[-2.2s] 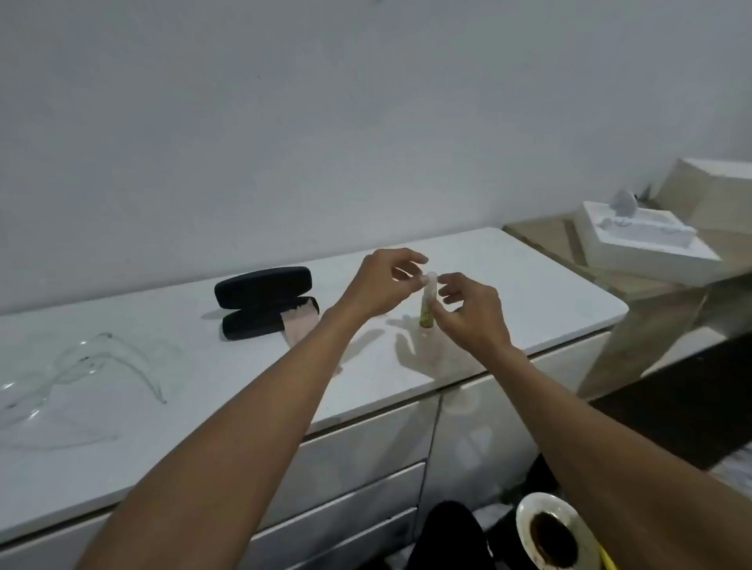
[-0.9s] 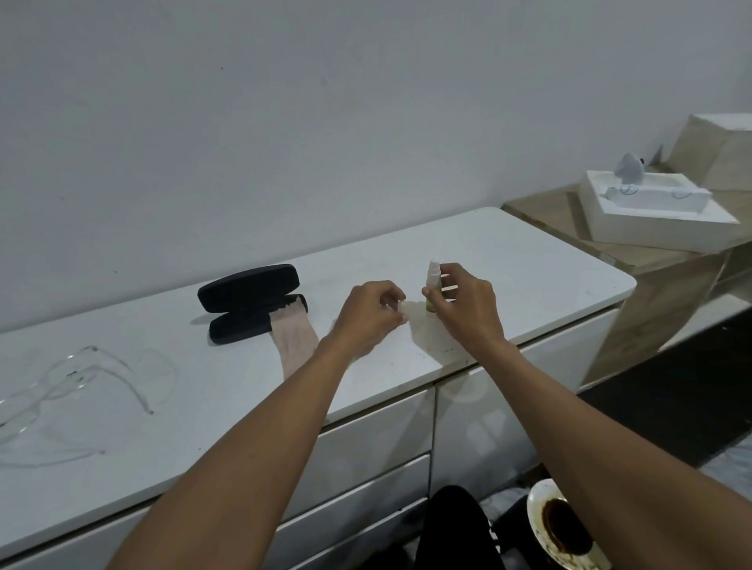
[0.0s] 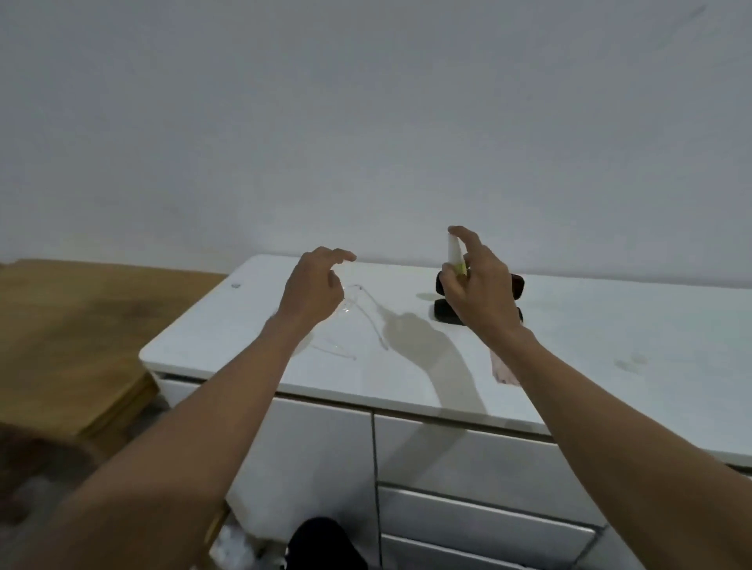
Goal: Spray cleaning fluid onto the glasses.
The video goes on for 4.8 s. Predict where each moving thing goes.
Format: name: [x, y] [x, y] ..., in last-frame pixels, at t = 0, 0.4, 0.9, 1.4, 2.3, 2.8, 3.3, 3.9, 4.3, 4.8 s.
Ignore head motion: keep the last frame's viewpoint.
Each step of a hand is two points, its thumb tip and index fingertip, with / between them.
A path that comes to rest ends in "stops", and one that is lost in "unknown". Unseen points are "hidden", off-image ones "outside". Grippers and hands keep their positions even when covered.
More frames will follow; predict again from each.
small spray bottle with green label: [457, 260] [398, 282] [418, 289] [422, 284] [408, 253] [406, 247] [406, 248] [358, 249] [357, 252] [430, 253]
clear-framed glasses: [345, 303] [320, 307] [323, 302] [345, 248] [370, 243] [371, 240] [370, 239] [366, 236] [359, 236] [357, 230]
left hand: [322, 279]/[350, 260] [286, 325]/[296, 305] [294, 305]/[298, 295] [300, 262]/[303, 252] [323, 252]/[324, 240] [326, 247]/[325, 238] [325, 247]/[323, 239] [322, 250]/[317, 241] [315, 247]/[311, 238] [312, 239]/[311, 233]
right hand: [452, 266]/[453, 230] [394, 287]/[386, 255] [414, 297]/[408, 265] [413, 289]/[415, 251] [404, 255]/[397, 222] [403, 245]/[397, 218] [407, 242]/[400, 228] [353, 248]/[345, 219] [355, 248]/[350, 227] [422, 239]/[423, 224]

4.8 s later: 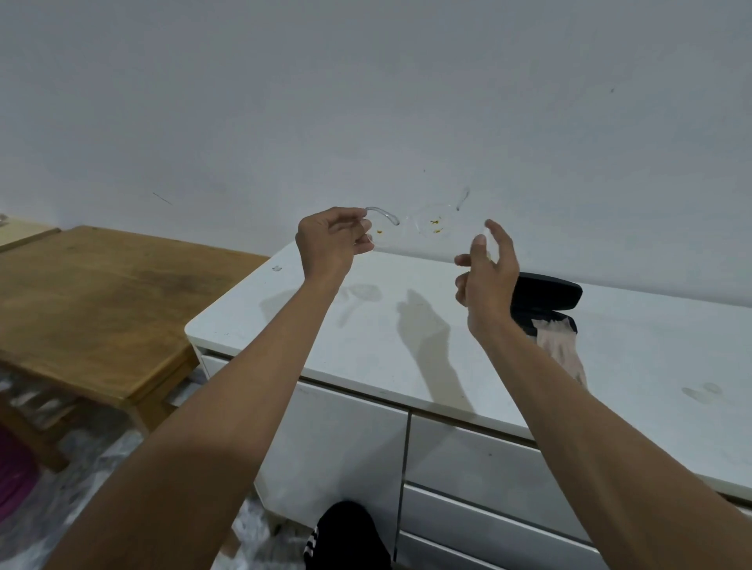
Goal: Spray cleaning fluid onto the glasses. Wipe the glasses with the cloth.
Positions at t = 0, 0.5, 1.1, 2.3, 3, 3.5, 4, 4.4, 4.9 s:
small spray bottle with green label: [488, 253] [471, 249] [446, 259] [456, 267] [588, 272] outside outside outside outside
clear-framed glasses: [414, 222] [421, 219] [428, 217] [424, 224] [428, 251] [449, 275] [445, 274] [451, 271] [446, 275]
left hand: [365, 229]/[364, 222] [370, 226]/[371, 218] [379, 226]/[380, 216] [376, 230]/[375, 224] [380, 257]/[383, 245] [406, 281]/[405, 268] [402, 278]/[403, 266] [406, 277]/[405, 265] [398, 284]/[402, 271]
right hand: [481, 237]/[483, 222] [470, 236]/[465, 220] [448, 242]/[440, 231] [460, 250]/[462, 229] [587, 258]/[596, 247] outside outside [611, 343]/[600, 329] [555, 384]/[550, 374]

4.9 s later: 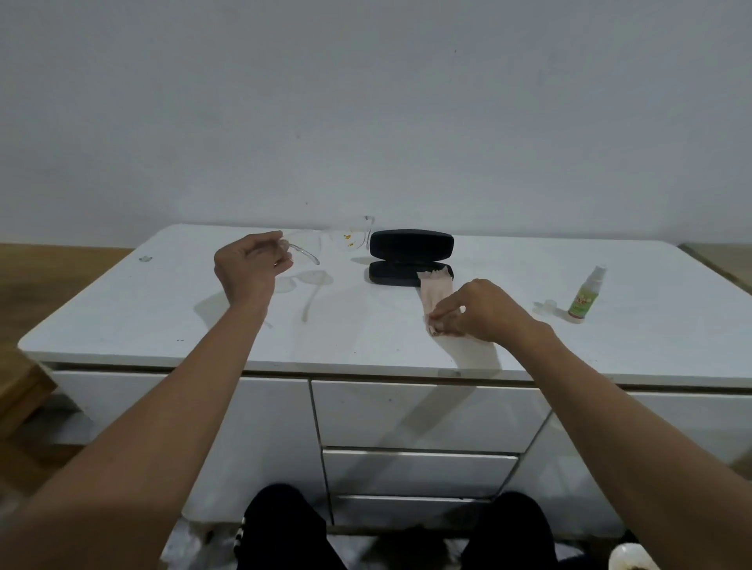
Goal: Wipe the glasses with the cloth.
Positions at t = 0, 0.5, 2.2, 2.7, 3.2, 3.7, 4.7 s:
clear-framed glasses: [327, 239] [326, 233] [333, 241] [351, 231] [352, 220] [357, 202] [348, 198]
pale pink cleaning cloth: [438, 301] [427, 293] [392, 272] [362, 242] [372, 235] [368, 218] [378, 214]
left hand: [279, 254]/[281, 240] [282, 246]/[281, 235] [288, 245]/[287, 237] [307, 242]/[303, 234] [312, 233]/[307, 225] [309, 219]/[311, 214] [297, 209]/[302, 206]
right hand: [436, 324]/[432, 317] [430, 293]/[425, 306] [391, 246]/[394, 244] [373, 216]/[370, 210] [384, 208]/[381, 210] [377, 202]/[378, 185] [376, 192]/[376, 175]

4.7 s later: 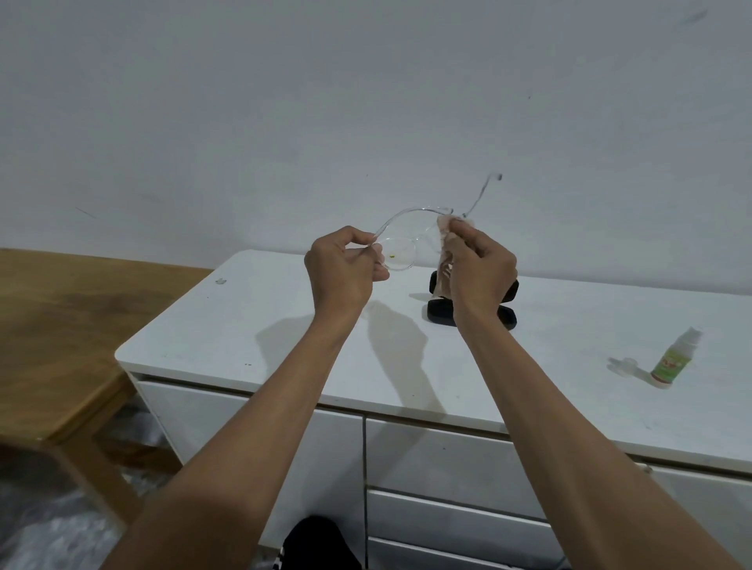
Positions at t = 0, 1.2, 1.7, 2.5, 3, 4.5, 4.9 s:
clear-framed glasses: [419, 242] [423, 230] [418, 244] [406, 251] [414, 253] [409, 220] [414, 222]
pale pink cleaning cloth: [444, 256] [425, 242] [444, 254] [420, 276] [440, 267] [445, 241] [403, 244]
left hand: [369, 250]/[375, 248] [377, 245]/[382, 247] [365, 251]/[373, 247] [357, 255]/[356, 253] [366, 257]/[365, 259] [357, 241]/[360, 235] [366, 241]/[366, 238]
right hand: [447, 237]/[448, 221] [433, 232]/[433, 220] [452, 251]/[444, 237] [430, 269]/[420, 261] [446, 256]/[442, 243] [454, 243]/[447, 226] [405, 244]/[398, 231]

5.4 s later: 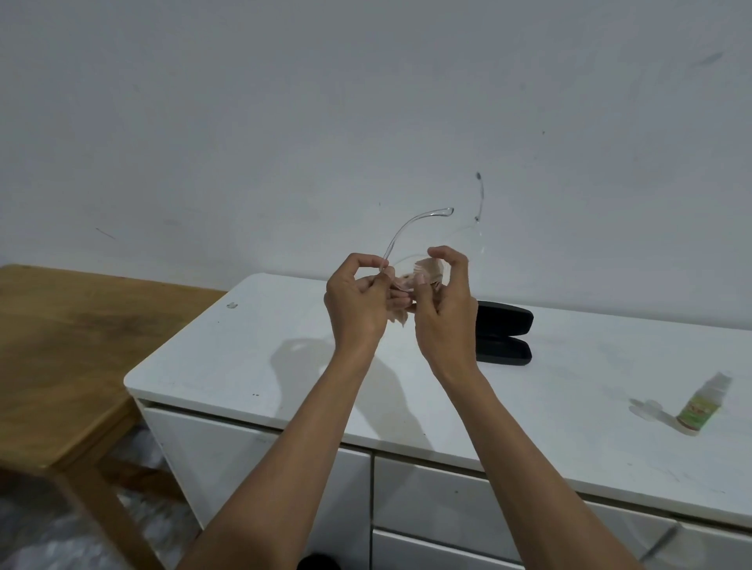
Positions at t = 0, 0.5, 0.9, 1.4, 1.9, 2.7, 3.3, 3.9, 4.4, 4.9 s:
clear-framed glasses: [435, 250] [429, 259] [433, 258] [439, 259] [432, 248] [423, 252] [428, 243] [437, 237] [444, 228] [438, 243]
pale pink cleaning cloth: [415, 286] [407, 288] [404, 289] [406, 296] [406, 276] [395, 291] [399, 270] [413, 271] [420, 254] [410, 277]
left hand: [389, 271]/[386, 270] [381, 276]/[380, 277] [384, 277]/[383, 276] [379, 270]/[379, 270] [377, 260]/[379, 262] [372, 267]/[371, 268] [379, 259]/[378, 263] [386, 260]/[382, 265] [397, 257]/[397, 259] [388, 267]/[389, 265]
right hand: [424, 271]/[427, 255] [411, 276]/[406, 279] [418, 271]/[404, 270] [406, 275]/[408, 265] [426, 265]/[414, 249] [404, 276]/[395, 271] [402, 267]/[399, 261] [425, 259]/[436, 252] [438, 261]/[438, 247] [432, 271]/[426, 265]

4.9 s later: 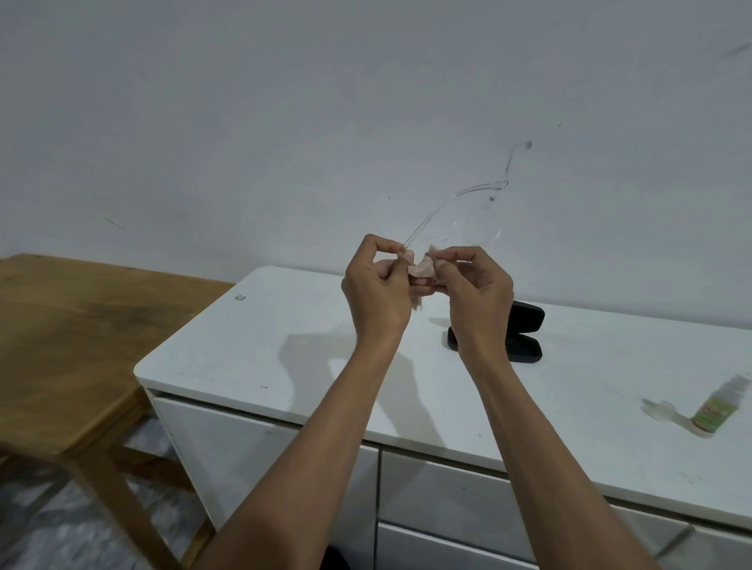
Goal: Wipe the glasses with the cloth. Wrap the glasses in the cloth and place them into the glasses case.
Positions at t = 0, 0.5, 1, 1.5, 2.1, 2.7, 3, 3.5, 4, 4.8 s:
clear-framed glasses: [451, 237] [454, 235] [483, 235] [463, 249] [414, 248] [349, 302] [343, 322] [346, 333] stops
pale pink cleaning cloth: [422, 271] [425, 265] [452, 261] [427, 293] [425, 296] [449, 315] [450, 316] [453, 314] [513, 279] [543, 306]
left hand: [400, 261]/[401, 259] [408, 253]/[406, 261] [432, 254]/[428, 261] [407, 260]/[402, 265] [373, 260]/[369, 268] [302, 323]/[310, 319] [299, 344]/[304, 339] [295, 345]/[308, 324] [517, 262]/[515, 264] [550, 265]/[532, 265]
right hand: [444, 266]/[438, 260] [434, 257]/[428, 247] [461, 248]/[458, 243] [436, 280]/[432, 279] [435, 281]/[429, 276] [464, 303]/[463, 298] [465, 303]/[462, 299] [462, 298]/[455, 299] [526, 256]/[523, 256] [557, 270]/[557, 261]

